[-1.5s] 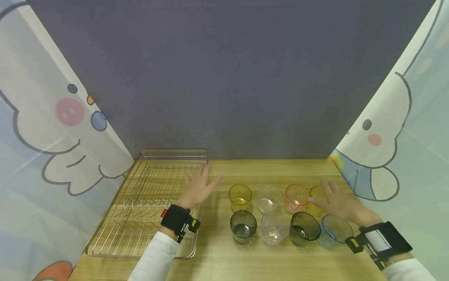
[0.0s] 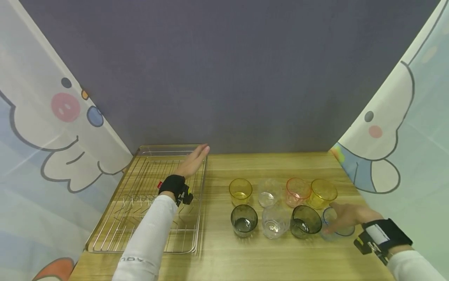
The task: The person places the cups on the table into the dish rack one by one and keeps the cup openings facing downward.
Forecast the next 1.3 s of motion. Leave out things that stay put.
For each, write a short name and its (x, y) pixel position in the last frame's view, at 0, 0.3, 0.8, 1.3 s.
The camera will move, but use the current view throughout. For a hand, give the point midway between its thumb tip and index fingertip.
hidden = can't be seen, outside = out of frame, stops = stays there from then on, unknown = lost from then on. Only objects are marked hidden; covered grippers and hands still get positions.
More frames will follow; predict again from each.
right hand: (332, 220) (332, 221) (333, 230) (340, 228)

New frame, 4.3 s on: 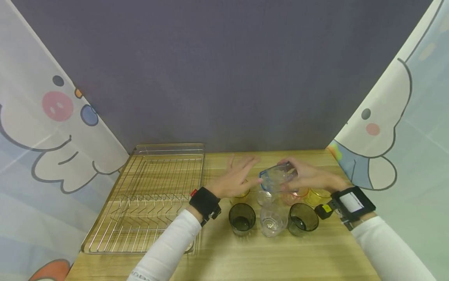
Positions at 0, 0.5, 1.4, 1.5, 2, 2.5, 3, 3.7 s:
blue glass cup: (278, 178) (272, 177) (263, 174) (260, 173) (256, 175) (249, 174) (240, 173) (228, 169)
left hand: (263, 169) (268, 178) (254, 164) (251, 163) (247, 166) (240, 162) (231, 161) (219, 156)
right hand: (282, 179) (274, 180) (266, 172) (263, 173) (257, 174) (261, 167) (274, 158) (286, 152)

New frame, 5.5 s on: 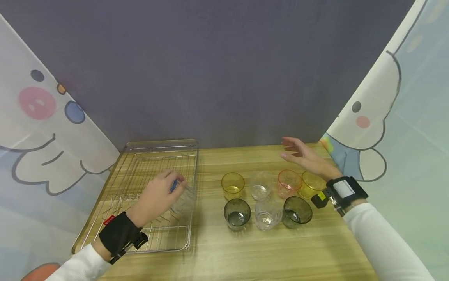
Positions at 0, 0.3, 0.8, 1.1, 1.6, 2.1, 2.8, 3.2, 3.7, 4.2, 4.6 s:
blue glass cup: (182, 198) (180, 204) (176, 212) (176, 216) (172, 227) (173, 229) (174, 231) (174, 232) stops
left hand: (181, 185) (183, 193) (181, 202) (180, 208) (177, 218) (180, 224) (180, 226) (181, 225) (180, 223) (182, 220) (181, 198)

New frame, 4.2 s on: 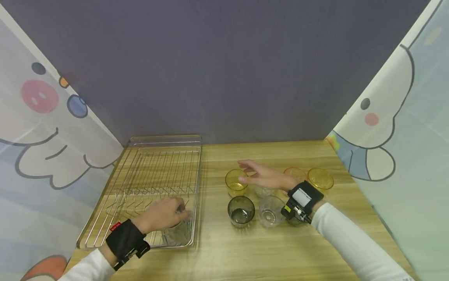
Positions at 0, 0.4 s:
left hand: (185, 217) (185, 195)

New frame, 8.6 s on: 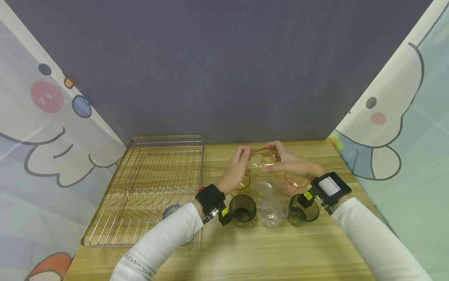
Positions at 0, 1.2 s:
yellow glass cup: (261, 160) (244, 158)
left hand: (253, 150) (237, 148)

